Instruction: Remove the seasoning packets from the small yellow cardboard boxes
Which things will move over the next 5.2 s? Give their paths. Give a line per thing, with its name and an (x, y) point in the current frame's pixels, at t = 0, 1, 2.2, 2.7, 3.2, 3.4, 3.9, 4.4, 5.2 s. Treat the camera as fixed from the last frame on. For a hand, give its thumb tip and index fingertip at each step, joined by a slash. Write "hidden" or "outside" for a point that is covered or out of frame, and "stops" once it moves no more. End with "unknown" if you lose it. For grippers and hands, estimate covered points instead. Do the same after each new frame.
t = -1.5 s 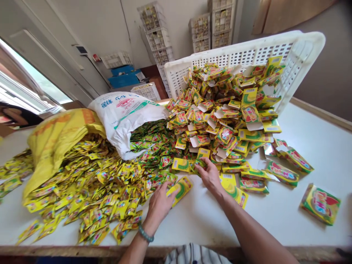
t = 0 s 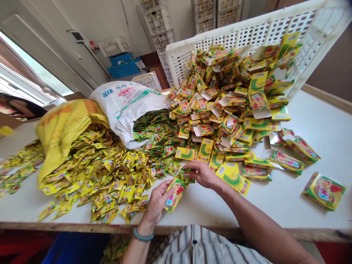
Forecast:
small yellow cardboard box: (174, 194) (174, 196) (171, 201) (171, 200) (171, 200) (168, 200) (171, 197) (170, 199) (164, 200)
left hand: (177, 188)/(178, 182) (178, 188)/(178, 182) (173, 187)/(171, 180) unknown
right hand: (185, 174)/(181, 172) (183, 182)/(177, 171) (173, 185)/(175, 187) unknown

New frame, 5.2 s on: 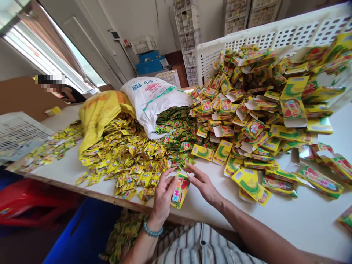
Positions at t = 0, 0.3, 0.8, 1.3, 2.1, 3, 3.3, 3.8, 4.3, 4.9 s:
small yellow cardboard box: (180, 190) (175, 192) (177, 192) (180, 191) (117, 224) hidden hidden hidden hidden hidden
bunch of yellow and green seasoning packets: hidden hidden hidden hidden (178, 185) (184, 181) (183, 179) (190, 174) (190, 173) (194, 171)
left hand: (177, 179)/(174, 169) (170, 182)/(170, 172) (173, 185)/(173, 176) (178, 182)/(176, 175) (128, 202)/(128, 195) (163, 190)/(166, 183) (173, 181)/(173, 177) (190, 174)/(187, 173) (185, 174)/(179, 168) (192, 170)/(185, 158)
right hand: (188, 176)/(184, 164) (188, 172)/(182, 169) (187, 177)/(189, 182) (191, 177)/(193, 180) (189, 171)/(186, 160) (188, 192)/(181, 189) (192, 178)/(191, 178) (190, 174)/(196, 176) (193, 170)/(197, 173) (194, 169)/(199, 170)

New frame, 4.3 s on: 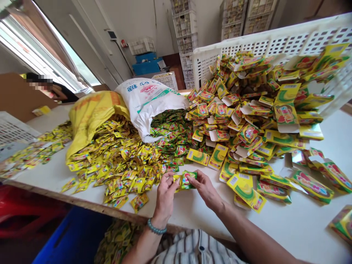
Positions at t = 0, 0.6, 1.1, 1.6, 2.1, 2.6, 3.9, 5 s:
small yellow cardboard box: (198, 157) (198, 157) (201, 158) (190, 171) (186, 180) (184, 184) (185, 190) (179, 191)
bunch of yellow and green seasoning packets: (185, 180) (189, 177) (220, 156) (219, 153) (208, 159) (199, 170) hidden hidden
left hand: (179, 180)/(174, 174) (187, 177)/(180, 164) (198, 166)/(202, 151) (193, 168)/(190, 161) (188, 177)/(185, 168) (188, 179)/(185, 173) (189, 184)/(186, 175) (182, 185)/(175, 174)
right hand: (188, 177)/(192, 179) (189, 176)/(194, 176) (216, 155)/(219, 156) (216, 154)/(220, 152) (208, 159)/(212, 157) (199, 170)/(200, 168) (188, 177)/(190, 179) (186, 179)/(184, 179)

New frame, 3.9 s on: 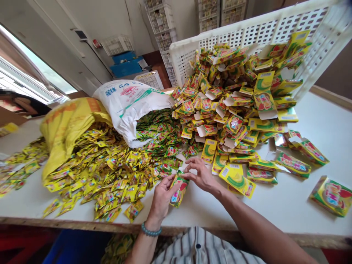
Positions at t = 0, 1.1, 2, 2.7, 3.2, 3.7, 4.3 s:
small yellow cardboard box: (178, 190) (172, 193) (177, 196) (154, 226) hidden hidden hidden
bunch of yellow and green seasoning packets: hidden hidden hidden (180, 179) (181, 183) (175, 188) (188, 165)
left hand: (181, 184)/(178, 175) (174, 186)/(167, 176) (179, 186)/(170, 178) (157, 210)/(153, 200) (133, 216)/(138, 204) (169, 190)/(167, 186) (185, 170)/(181, 167)
right hand: (180, 177)/(182, 178) (177, 179)/(176, 179) (178, 181)/(179, 184) (168, 205)/(163, 201) (186, 187)/(178, 182) (177, 184)/(180, 182) (192, 162)/(194, 162)

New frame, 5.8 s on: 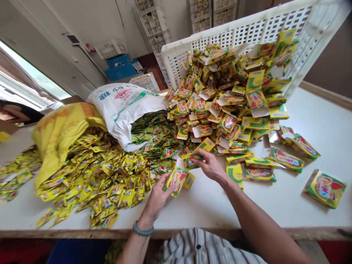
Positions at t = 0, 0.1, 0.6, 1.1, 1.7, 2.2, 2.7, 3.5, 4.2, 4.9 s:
small yellow cardboard box: (177, 180) (175, 187) (177, 200) (175, 199) (170, 190) (171, 196) (171, 197) (167, 203) (104, 261) hidden
bunch of yellow and green seasoning packets: (192, 159) (188, 169) (186, 182) (181, 181) hidden hidden hidden hidden hidden hidden
left hand: (178, 182)/(176, 174) (178, 187)/(176, 178) (182, 193)/(182, 184) (182, 190)/(181, 182) (170, 181)/(161, 175) (172, 184)/(168, 180) (170, 189)/(165, 181) (165, 188)/(166, 181) (123, 231)/(121, 222) (168, 194)/(174, 186)
right hand: (192, 160)/(193, 159) (188, 168)/(188, 168) (186, 179)/(186, 179) (180, 182)/(177, 172) (176, 179)/(176, 173) (172, 185)/(176, 186) (172, 189)/(171, 181) (174, 185)/(171, 190) (171, 190)/(167, 184) (175, 192)/(168, 185)

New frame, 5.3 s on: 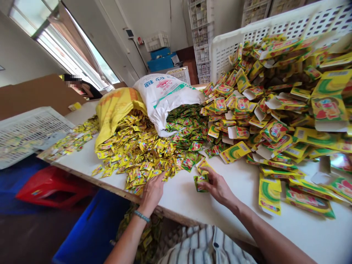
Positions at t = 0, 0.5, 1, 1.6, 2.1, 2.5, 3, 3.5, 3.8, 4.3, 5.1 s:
small yellow cardboard box: (205, 168) (205, 168) (205, 168) (199, 173) (200, 186) (198, 186) (199, 189) (200, 191) (199, 193) (197, 190) (195, 194)
bunch of yellow and green seasoning packets: (201, 183) (198, 176) (203, 176) (207, 178) (211, 171) (210, 172) (210, 176) (207, 178) hidden hidden hidden
left hand: (165, 180)/(166, 173) (195, 180)/(195, 174) (205, 178)/(199, 174) (199, 170)/(200, 171) (201, 179)/(199, 175) (198, 179)/(196, 175) (203, 182)/(200, 175) (205, 185)/(200, 175) (206, 187)/(201, 177) (201, 181)/(193, 171) (196, 180)/(192, 174)
right hand: (199, 182)/(200, 175) (203, 174)/(210, 175) (202, 177)/(203, 178) (206, 177)/(206, 176) (212, 167)/(211, 166) (213, 170)/(212, 171) (207, 174)/(211, 174) (206, 176)/(207, 174) (207, 183)/(201, 171) (201, 177)/(200, 182) (200, 183)/(198, 187)

